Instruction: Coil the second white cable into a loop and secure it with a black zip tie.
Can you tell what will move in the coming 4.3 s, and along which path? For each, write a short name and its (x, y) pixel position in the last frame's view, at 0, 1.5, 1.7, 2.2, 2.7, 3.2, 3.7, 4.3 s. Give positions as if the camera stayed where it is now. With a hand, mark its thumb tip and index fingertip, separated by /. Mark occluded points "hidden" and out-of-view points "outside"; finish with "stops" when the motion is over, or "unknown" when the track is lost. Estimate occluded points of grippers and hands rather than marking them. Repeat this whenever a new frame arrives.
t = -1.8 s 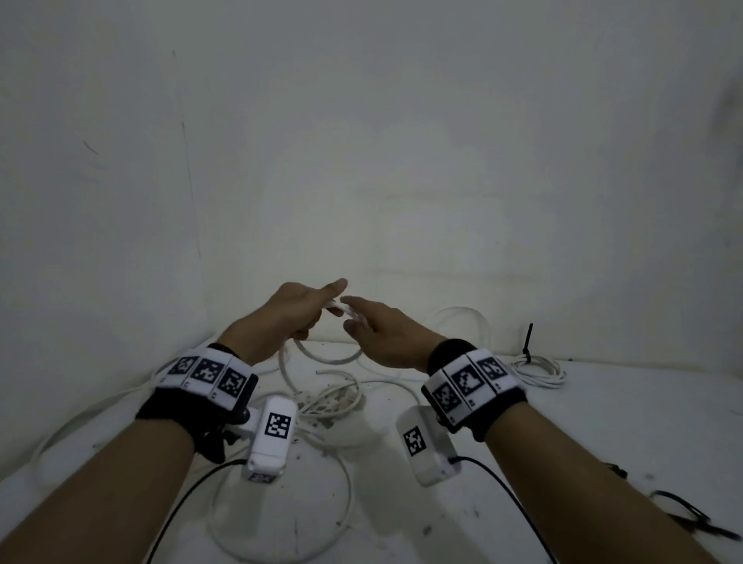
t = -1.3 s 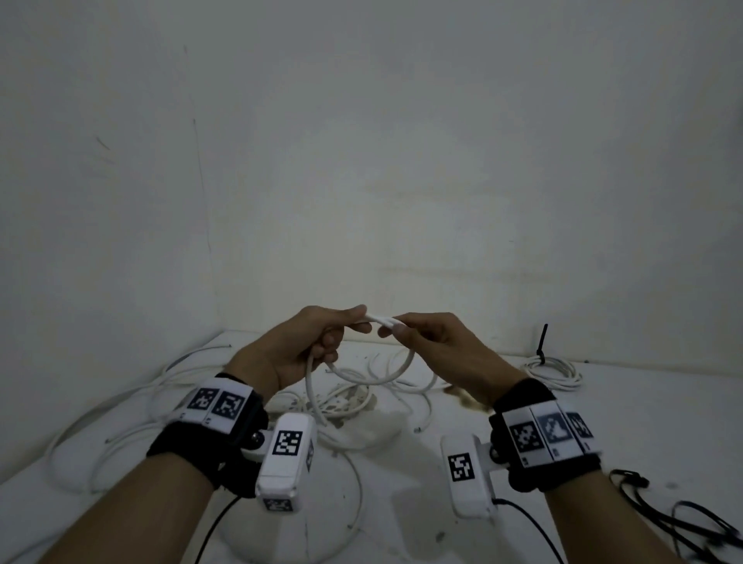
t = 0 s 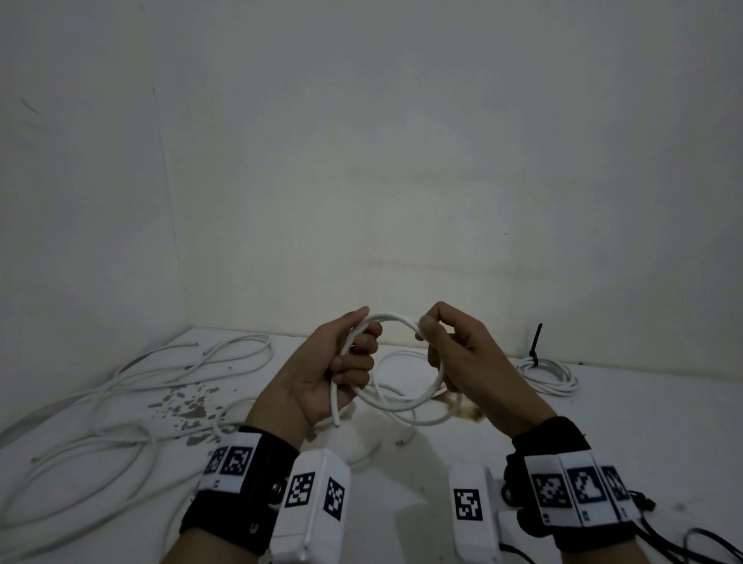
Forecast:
white cable: (392, 363) (359, 340) (389, 381) (390, 359) (395, 368) (397, 370) stops
left hand: (367, 309)/(368, 331) (334, 292)/(348, 328) (379, 324)/(374, 362) (362, 304)/(372, 328) (384, 313)/(372, 338) (374, 305)/(365, 339) (381, 318)/(372, 346) (377, 319)/(377, 343)
right hand: (421, 315)/(424, 343) (341, 362)/(354, 372) (358, 364)/(396, 352) (433, 328)/(447, 345) (409, 321)/(404, 343) (425, 369)/(417, 360) (427, 360)/(410, 361) (421, 373)/(404, 360)

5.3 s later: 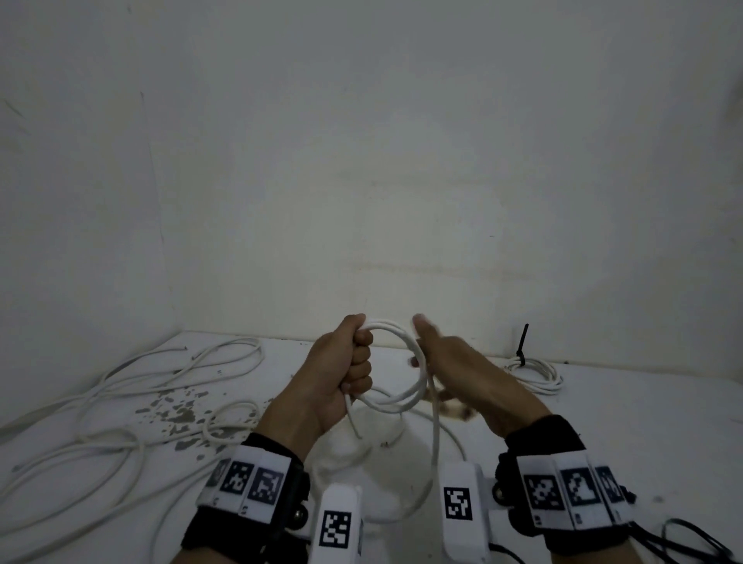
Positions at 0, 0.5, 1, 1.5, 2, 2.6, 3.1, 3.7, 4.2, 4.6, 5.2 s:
white cable: (390, 370) (392, 371) (375, 356) (387, 354) (388, 355) (320, 353) (298, 312) (246, 307) (310, 346) (357, 374) (374, 391)
left hand: (361, 316)/(356, 340) (358, 315)/(356, 345) (338, 307)/(328, 331) (351, 304)/(351, 336) (357, 304)/(356, 340) (311, 305)/(301, 324) (266, 282)/(267, 296) (204, 283)/(212, 283) (262, 299)/(267, 303) (359, 322)/(369, 314) (372, 300)/(371, 348)
right hand: (406, 324)/(405, 377) (407, 345)/(397, 354) (418, 375)/(408, 358) (424, 319)/(405, 352) (406, 368)/(418, 366) (476, 383)/(508, 400) (478, 305)/(506, 345) (463, 373)/(431, 370) (373, 343)/(353, 417) (368, 285)/(342, 302) (443, 270)/(418, 279)

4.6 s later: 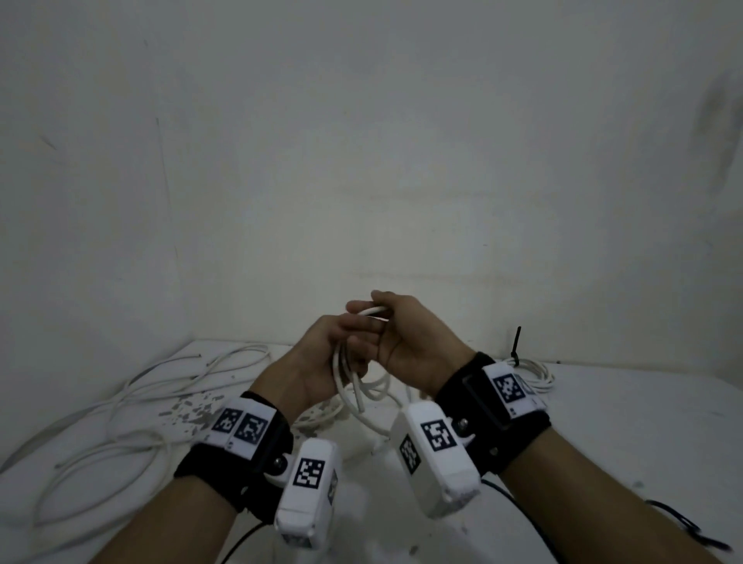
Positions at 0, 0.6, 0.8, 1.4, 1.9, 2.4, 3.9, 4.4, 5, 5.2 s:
white cable: (362, 374) (377, 390) (384, 401) (381, 366) (385, 371) (386, 383) (379, 346) (300, 317) (301, 335) (311, 344)
left hand: (362, 329)/(372, 321) (373, 309)/(374, 351) (388, 317)/(383, 363) (355, 301)/(359, 342) (358, 301)/(363, 342) (369, 338)/(375, 357) (347, 305)/(350, 329) (277, 285)/(274, 300) (270, 312)/(276, 313) (286, 315)/(292, 318)
right hand: (370, 296)/(347, 312) (437, 280)/(414, 289) (448, 280)/(423, 290) (396, 354)/(390, 368) (416, 339)/(405, 375) (401, 321)/(403, 363) (400, 348)/(405, 339) (458, 355)/(506, 385) (414, 415)/(392, 436) (382, 401)/(355, 392)

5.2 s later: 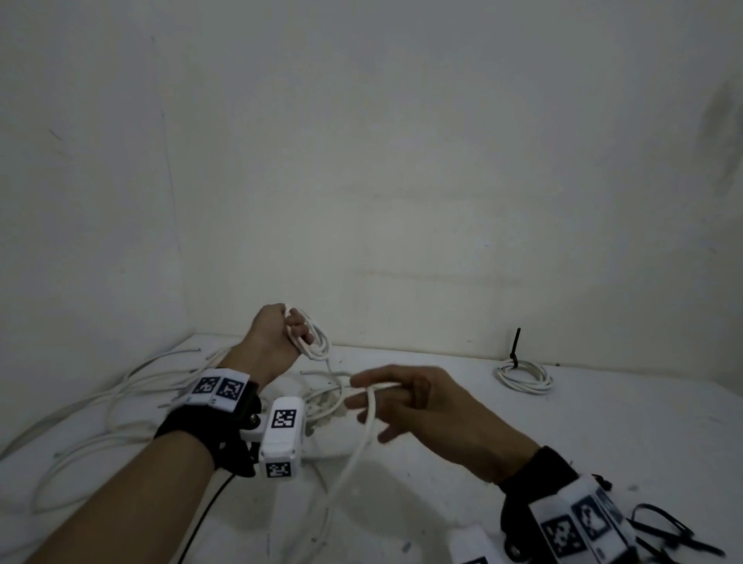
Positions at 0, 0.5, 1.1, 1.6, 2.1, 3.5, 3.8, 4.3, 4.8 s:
white cable: (310, 340) (360, 367) (378, 382) (397, 380) (395, 391) (388, 384) (379, 380) (373, 364) (381, 348)
left hand: (286, 311)/(292, 313) (350, 310)/(364, 342) (363, 312)/(368, 358) (387, 332)/(378, 362) (385, 343)/(369, 368) (380, 333)/(368, 366) (358, 344)/(358, 363) (344, 350)/(358, 348) (356, 323)/(377, 329)
right hand: (379, 398)/(353, 388) (362, 303)/(372, 318) (420, 298)/(454, 297) (422, 374)/(425, 352) (405, 375)/(427, 355) (401, 386)/(412, 394) (410, 371)/(411, 373) (418, 367)/(408, 366) (382, 377)/(385, 369)

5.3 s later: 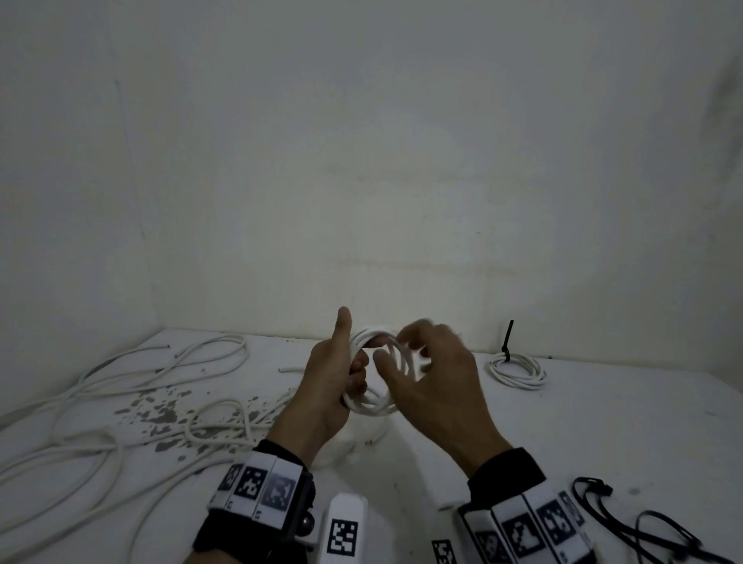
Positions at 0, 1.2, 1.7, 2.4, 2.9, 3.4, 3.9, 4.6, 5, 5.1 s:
white cable: (378, 371) (387, 440) (400, 407) (433, 402) (444, 406) (465, 414) (509, 441) (528, 458) (581, 488) (579, 484)
black zip tie: (662, 517) (662, 517) (662, 517) (662, 517) (662, 517) (662, 517) (662, 517) (662, 517) (647, 502) (655, 459)
left hand: (343, 310)/(378, 351) (375, 323)/(382, 392) (389, 351)/(382, 385) (415, 336)/(424, 369) (426, 337)/(431, 360) (441, 341)/(447, 380) (489, 366)/(491, 411) (514, 392)/(514, 425) (565, 418)/(571, 456) (562, 416)/(572, 452)
right hand: (370, 358)/(382, 349) (370, 367)/(377, 405) (400, 342)/(403, 365) (440, 345)/(445, 358) (445, 340)/(456, 361) (465, 345)/(467, 368) (516, 380)/(519, 396) (648, 488)/(655, 491) (674, 514)/(668, 511) (689, 479)/(685, 475)

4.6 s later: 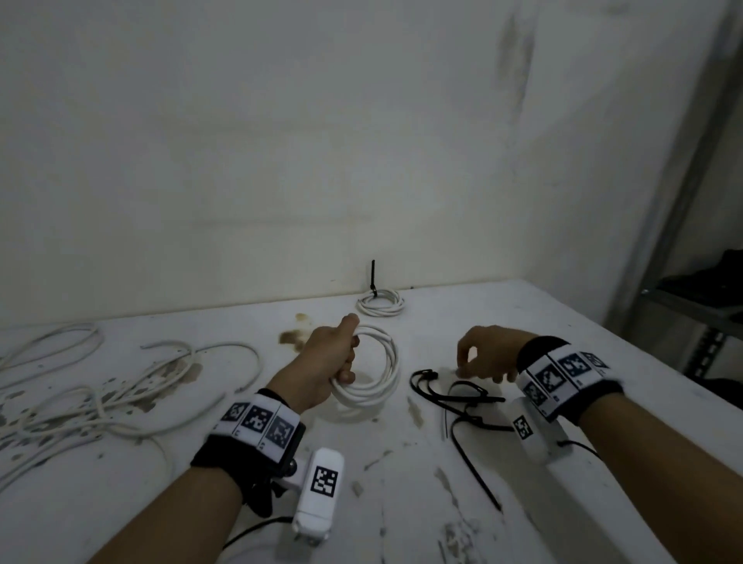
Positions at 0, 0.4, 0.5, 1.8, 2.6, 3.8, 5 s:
white cable: (366, 365) (408, 377) (408, 375) (276, 338) (257, 339) stops
black zip tie: (463, 384) (458, 376) (460, 344) (286, 300) (244, 282) (272, 300) (271, 301)
left hand: (353, 316)/(353, 342) (396, 329)/(401, 356) (395, 327)/(402, 353) (265, 289)/(277, 323) (243, 289)/(261, 297) (256, 291)/(261, 283) (254, 288)/(271, 299)
right hand: (453, 365)/(460, 367) (472, 379)/(471, 378) (478, 352)/(478, 350) (287, 313)/(288, 319) (255, 323)/(249, 316) (272, 289)/(263, 271) (276, 278)/(271, 277)

